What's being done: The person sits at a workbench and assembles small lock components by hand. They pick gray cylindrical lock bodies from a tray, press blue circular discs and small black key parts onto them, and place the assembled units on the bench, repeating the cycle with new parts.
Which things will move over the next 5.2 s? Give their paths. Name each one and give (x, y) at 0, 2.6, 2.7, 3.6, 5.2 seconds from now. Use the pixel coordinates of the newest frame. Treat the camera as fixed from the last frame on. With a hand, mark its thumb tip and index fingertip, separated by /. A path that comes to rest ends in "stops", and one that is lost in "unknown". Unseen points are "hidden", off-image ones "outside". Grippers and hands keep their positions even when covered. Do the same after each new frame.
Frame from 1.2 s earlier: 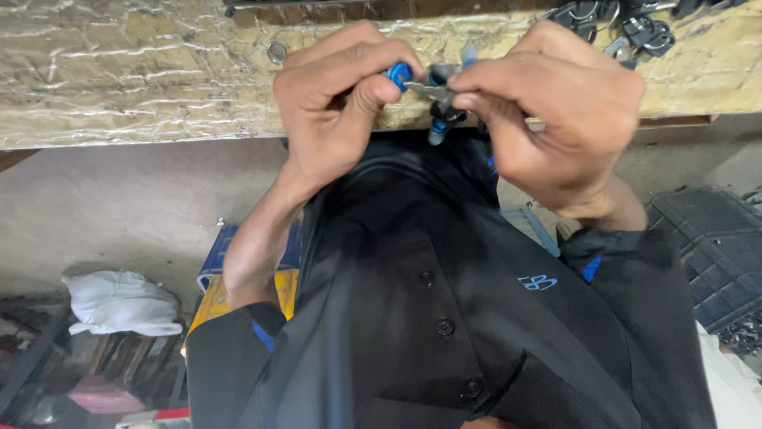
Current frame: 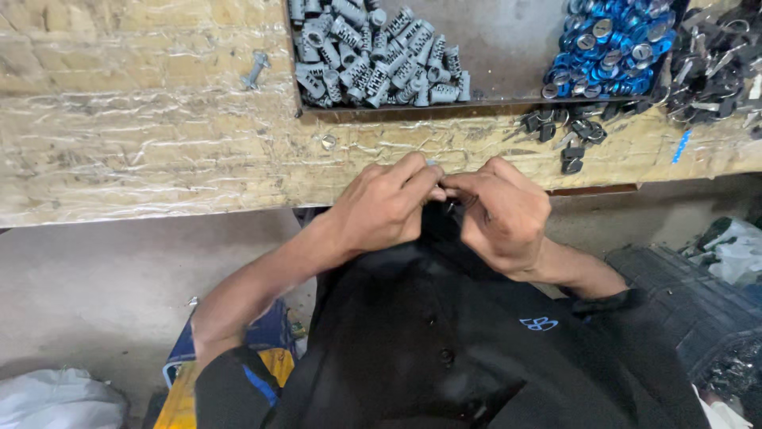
left hand: (428, 195)/(440, 174) (399, 131)/(398, 128) (396, 128)/(396, 125) (434, 147)/(434, 151) (404, 128)/(400, 129)

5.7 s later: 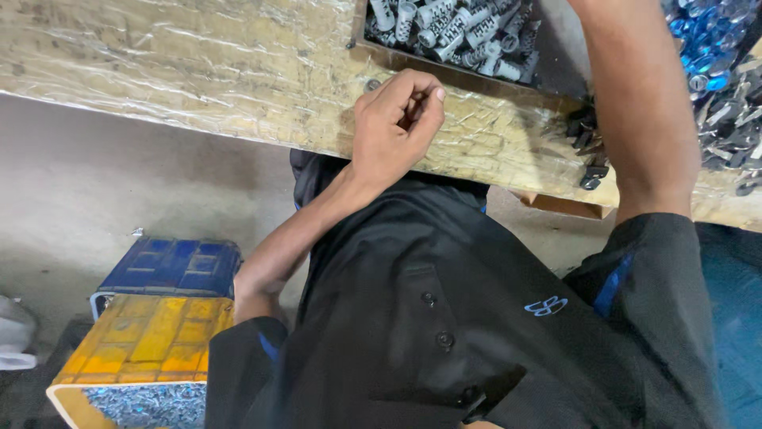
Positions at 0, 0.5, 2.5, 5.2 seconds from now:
gray cylindrical lock body: hidden hidden (508, 66) (431, 137)
left hand: (440, 94)/(436, 94) (437, 96)/(439, 104) (452, 112)/(458, 126) (434, 136)/(430, 128)

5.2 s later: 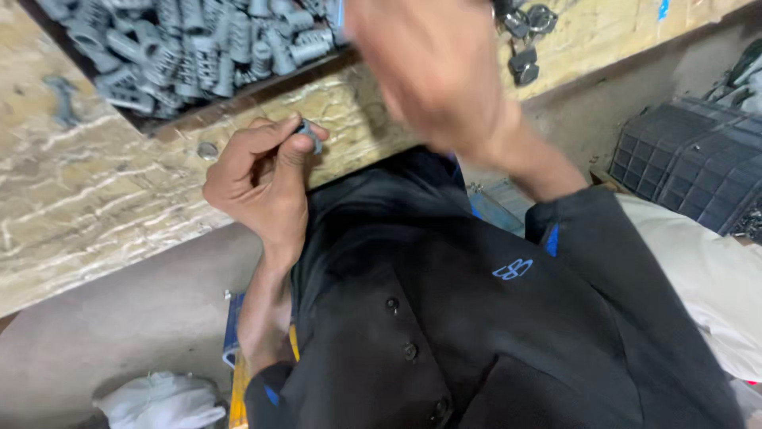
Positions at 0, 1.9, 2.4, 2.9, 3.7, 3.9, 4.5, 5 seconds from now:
gray cylindrical lock body: (308, 135) (353, 134) (353, 128) (356, 128) (367, 125) (350, 133) (339, 151) (351, 129)
blue circular lock cap: hidden (355, 131) (354, 125) (357, 126) (370, 123) (353, 131) (343, 150) (355, 127)
black-headed keys on a ring: hidden hidden hidden hidden (435, 134) (405, 141) (375, 155) (380, 138)
left hand: (311, 132)/(300, 127) (360, 125)/(360, 116) (362, 121)/(357, 110) (365, 120)/(361, 112) (371, 125)/(376, 114) (356, 139)/(363, 117) (348, 143)/(341, 129) (354, 125)/(359, 122)

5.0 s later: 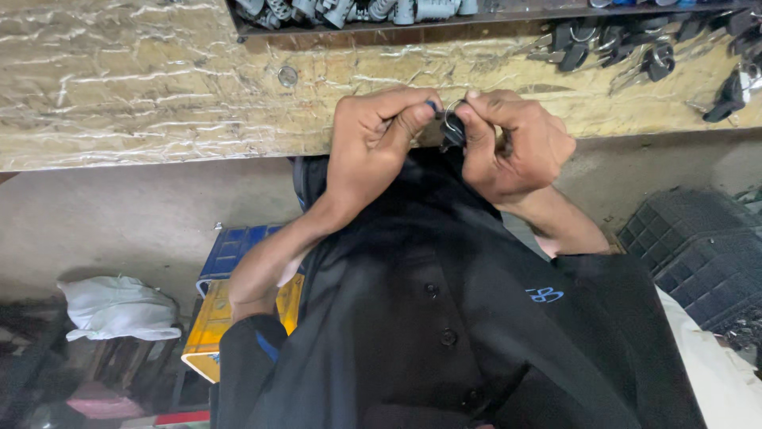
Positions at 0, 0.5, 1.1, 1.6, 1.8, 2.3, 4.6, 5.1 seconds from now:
gray cylindrical lock body: (426, 107) (421, 91) (390, 90) (382, 86) (391, 90) (412, 111) (446, 86) (446, 86)
blue circular lock cap: (431, 106) (427, 89) (406, 85) (400, 78) (410, 91) (419, 111) (460, 80) (460, 80)
black-headed keys on a ring: (452, 126) (443, 103) (433, 98) (438, 89) (454, 103) (458, 97) (487, 61) (487, 61)
left hand: (432, 105)/(436, 103) (424, 89)/(431, 86) (408, 88)/(407, 75) (405, 82)/(399, 67) (407, 83)/(406, 82) (408, 88)/(399, 114) (404, 63)/(400, 58) (396, 58)/(393, 54)
right hand: (461, 102)/(482, 100) (449, 93)/(449, 61) (436, 109)/(464, 50) (443, 105)/(457, 80) (477, 107)/(478, 100) (439, 139)/(460, 86) outside outside

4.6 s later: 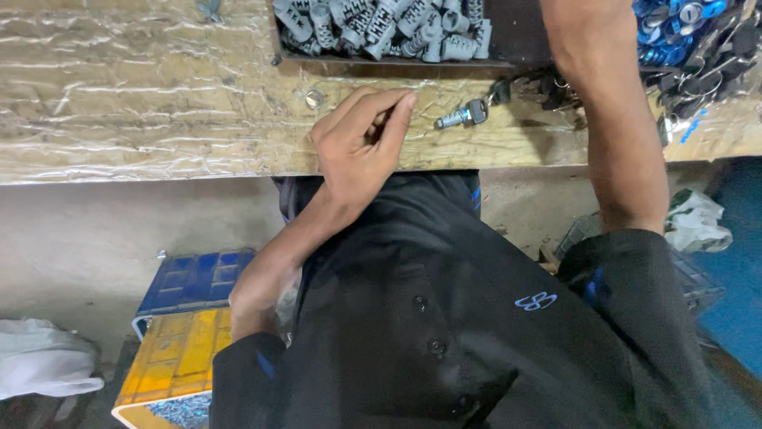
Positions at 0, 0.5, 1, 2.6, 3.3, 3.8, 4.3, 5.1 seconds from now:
left hand: (407, 97)/(404, 92) (401, 92)/(399, 88) (406, 100)/(409, 103) (416, 92)/(410, 94) (423, 94)/(416, 90) (406, 105)/(418, 107) (408, 114)/(418, 112) (408, 110)/(417, 102)
right hand: (567, 1)/(562, 1) outside (486, 45)/(487, 60) unknown

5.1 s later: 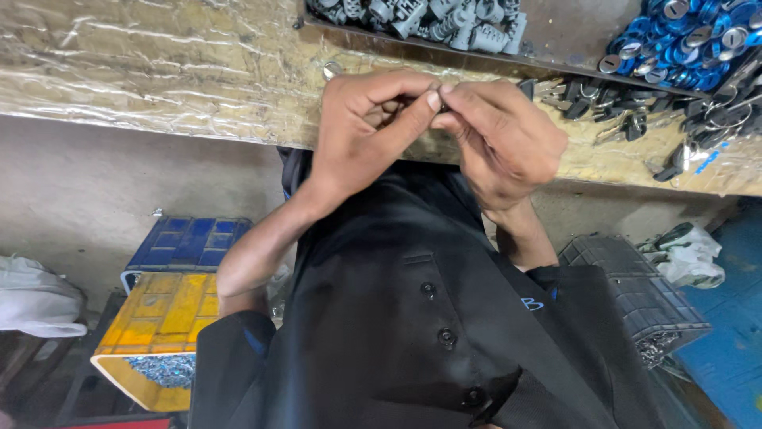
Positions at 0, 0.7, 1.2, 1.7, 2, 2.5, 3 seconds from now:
gray cylindrical lock body: hidden hidden hidden hidden (470, 136) (453, 121) (452, 124)
tiny metal lock insert: (439, 98) (432, 91) (428, 85) (425, 78) (450, 115) (441, 111) (439, 122)
left hand: (432, 99)/(441, 92) (423, 88)/(427, 91) (441, 82)/(438, 84) (420, 72)/(430, 87) (436, 102)/(446, 122) (425, 112)/(427, 126) (432, 117)/(429, 125)

